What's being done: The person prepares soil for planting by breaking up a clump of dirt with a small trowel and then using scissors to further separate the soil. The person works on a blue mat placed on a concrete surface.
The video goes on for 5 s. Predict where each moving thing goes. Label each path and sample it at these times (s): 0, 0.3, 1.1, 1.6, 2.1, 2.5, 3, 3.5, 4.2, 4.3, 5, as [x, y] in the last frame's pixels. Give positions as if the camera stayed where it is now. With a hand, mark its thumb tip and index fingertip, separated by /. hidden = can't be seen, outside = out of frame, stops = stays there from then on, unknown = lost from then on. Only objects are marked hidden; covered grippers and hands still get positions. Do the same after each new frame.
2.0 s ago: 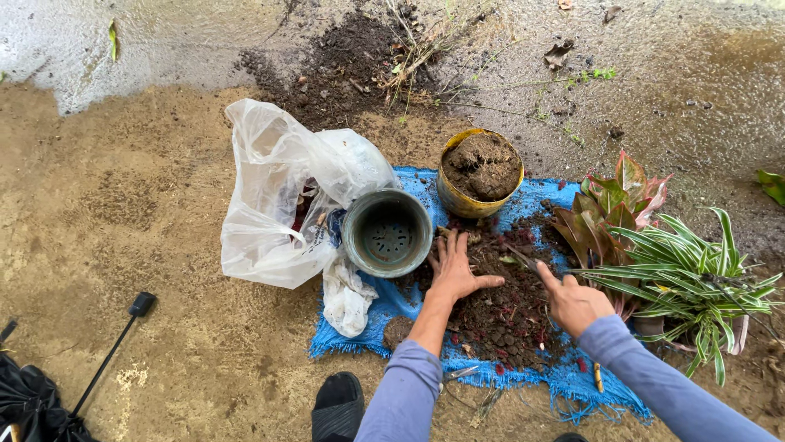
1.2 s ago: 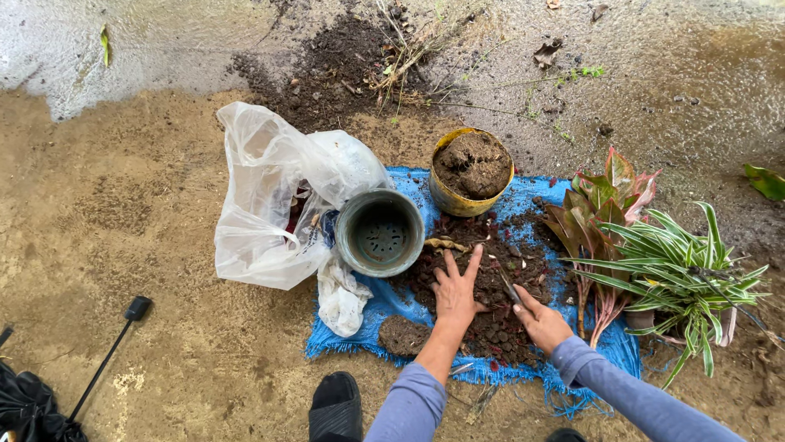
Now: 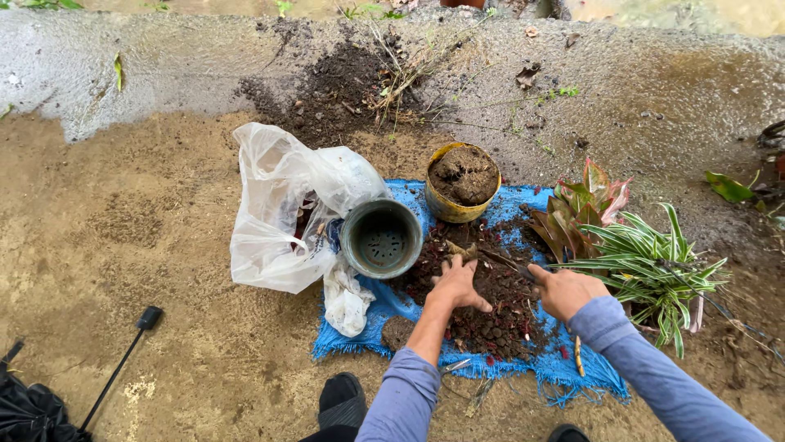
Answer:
small trowel with wooden handle: [522, 270] [526, 268] [527, 320] [538, 307] stops
metal scissors with pale handles: [453, 367] [453, 367] [453, 367] [453, 367] [474, 300] [492, 275] [500, 263] [483, 257] [522, 167] [519, 215] [485, 274]
dried yellowish-brown plant scrap: [462, 250] [463, 263] [450, 256] [434, 266] [437, 267] [481, 252] [485, 252] [464, 247] [447, 264] [447, 256] [470, 264]
left hand: [485, 306]/[473, 264] [462, 278]/[470, 247] [451, 264]/[449, 246] [426, 293]/[424, 259] [428, 277]/[428, 276] [479, 278]/[474, 261] [499, 281]/[497, 264] [486, 256]/[482, 254] [451, 237]/[453, 256] [447, 243]/[450, 253] [472, 270]/[472, 269]
right hand: [536, 289]/[533, 266] [541, 277]/[540, 277] [500, 331]/[500, 322] [463, 359]/[456, 354] [496, 300]/[497, 301] [503, 274]/[510, 265] [538, 276]/[515, 276] [497, 296]/[486, 284] [557, 212]/[552, 194] [516, 258]/[542, 229] [485, 312]/[498, 301]

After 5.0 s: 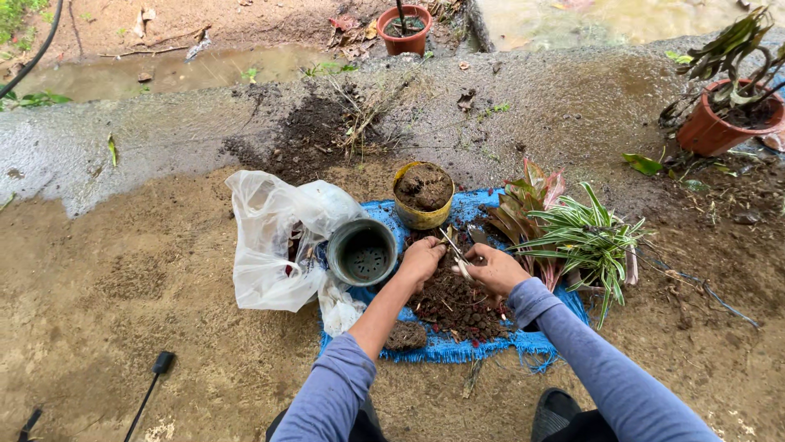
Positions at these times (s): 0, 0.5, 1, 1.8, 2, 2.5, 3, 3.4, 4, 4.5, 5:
metal scissors with pale handles: [457, 254] [458, 273] [456, 265] [460, 260] [462, 262] [455, 259] [460, 264] [450, 263] [453, 272] [449, 264] [451, 265]
right hand: [455, 271]/[466, 264] [453, 276]/[466, 274] [451, 278]/[460, 277] [458, 271]/[465, 271] [460, 273]/[466, 272] [450, 264]/[458, 269] [456, 277]/[467, 279] [447, 269]/[459, 277] stops

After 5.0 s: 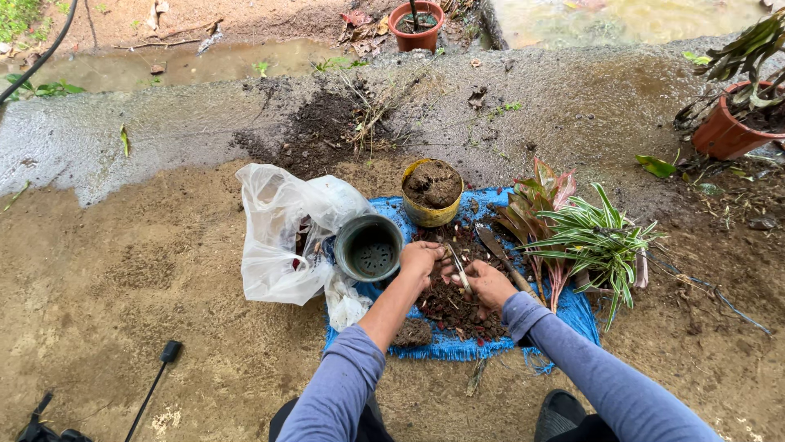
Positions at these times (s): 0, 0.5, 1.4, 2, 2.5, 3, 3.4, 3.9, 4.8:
metal scissors with pale handles: [457, 265] [458, 265] [460, 265] [461, 264] [462, 259] [464, 262] [463, 258] [469, 252] [466, 266]
brown clump of soil: [412, 333] [412, 333] [412, 333] [412, 333] [412, 333] [412, 333] [412, 334] [430, 315] [441, 263]
left hand: [443, 249]/[440, 246] [450, 251]/[450, 245] [441, 245]/[435, 235] [439, 241]/[429, 230] [448, 247]/[438, 236] [431, 250]/[426, 240] [422, 328]/[419, 300] [429, 336]/[424, 299] [451, 258]/[439, 240]
right hand: [453, 277]/[462, 280] [452, 269]/[463, 282] [455, 270]/[465, 282] [454, 268]/[463, 280] [455, 265]/[463, 274] [458, 270]/[466, 275] [459, 269]/[470, 265] [462, 263]/[476, 259] [463, 285]/[480, 266]

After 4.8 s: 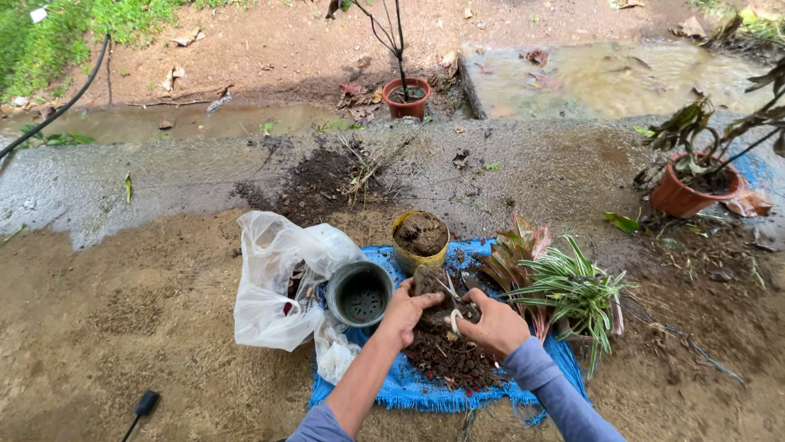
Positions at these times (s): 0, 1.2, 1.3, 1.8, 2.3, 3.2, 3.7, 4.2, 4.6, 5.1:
metal scissors with pale handles: [455, 300] [457, 319] [454, 312] [461, 314] [457, 305] [461, 307] [462, 311] [459, 307] [462, 314] [459, 314]
brown clump of soil: [433, 291] [427, 309] [428, 307] [432, 308] [435, 294] [432, 297] [433, 302] [431, 300] [429, 304] [426, 305]
left hand: [440, 293]/[429, 276] [434, 314]/[415, 293] [433, 310]/[423, 293] [434, 307]/[428, 293] [438, 299]/[419, 283] [432, 295]/[430, 286] [430, 299]/[427, 287] [427, 301]/[430, 286] [425, 310]/[417, 289] [422, 308]/[424, 288]
right hand: [453, 318]/[468, 301] [461, 334]/[468, 319] [460, 332]/[468, 313] [462, 326]/[472, 312] [455, 327]/[470, 312] [456, 322]/[471, 310] [460, 322]/[470, 310] [459, 325]/[469, 305] [459, 324]/[468, 315] [463, 332]/[469, 308]

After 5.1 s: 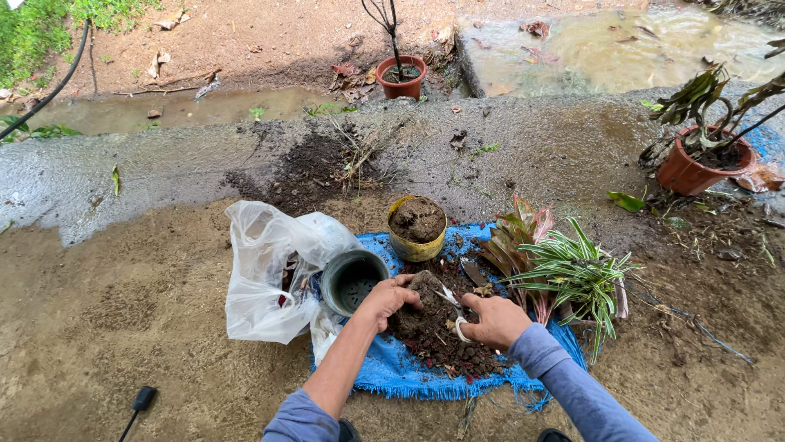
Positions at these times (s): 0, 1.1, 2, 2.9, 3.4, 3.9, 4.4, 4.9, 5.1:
left hand: [418, 301]/[421, 280] [426, 295]/[407, 273] [422, 294]/[409, 271] [424, 293]/[417, 267] [422, 294]/[421, 272] [422, 293]/[419, 270] [423, 302]/[427, 279] [415, 272]/[399, 255] [414, 268]/[402, 253]

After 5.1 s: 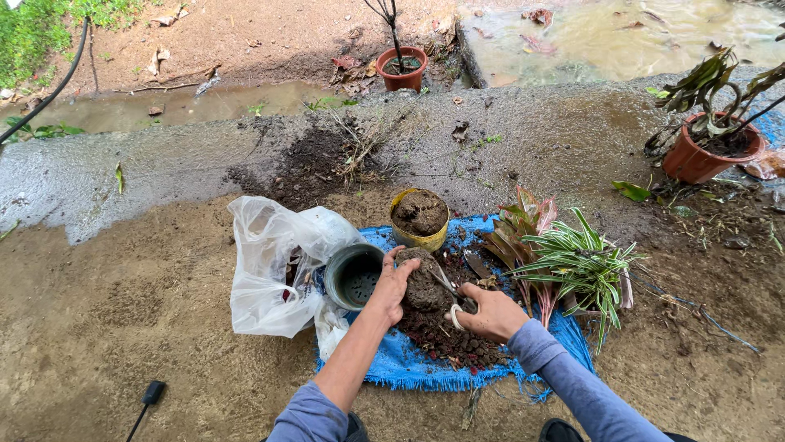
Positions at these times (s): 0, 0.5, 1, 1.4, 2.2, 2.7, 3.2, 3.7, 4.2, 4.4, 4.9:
left hand: [416, 263]/[404, 248] [412, 267]/[399, 254] [423, 272]/[414, 259] [422, 272]/[415, 260] [425, 273]/[416, 258] [423, 277]/[414, 261] [435, 282]/[429, 268] [425, 273]/[419, 265] [430, 280]/[427, 268] [427, 277]/[422, 263] [429, 279]/[428, 263]
right hand: [448, 315]/[463, 295] [446, 312]/[457, 300] [447, 316]/[462, 304] [451, 316]/[465, 300] [452, 315]/[466, 297] [449, 312]/[456, 314] [450, 314]/[465, 300] [449, 309]/[462, 305] [449, 312]/[458, 315] [451, 306]/[455, 311] [449, 314]/[462, 297]

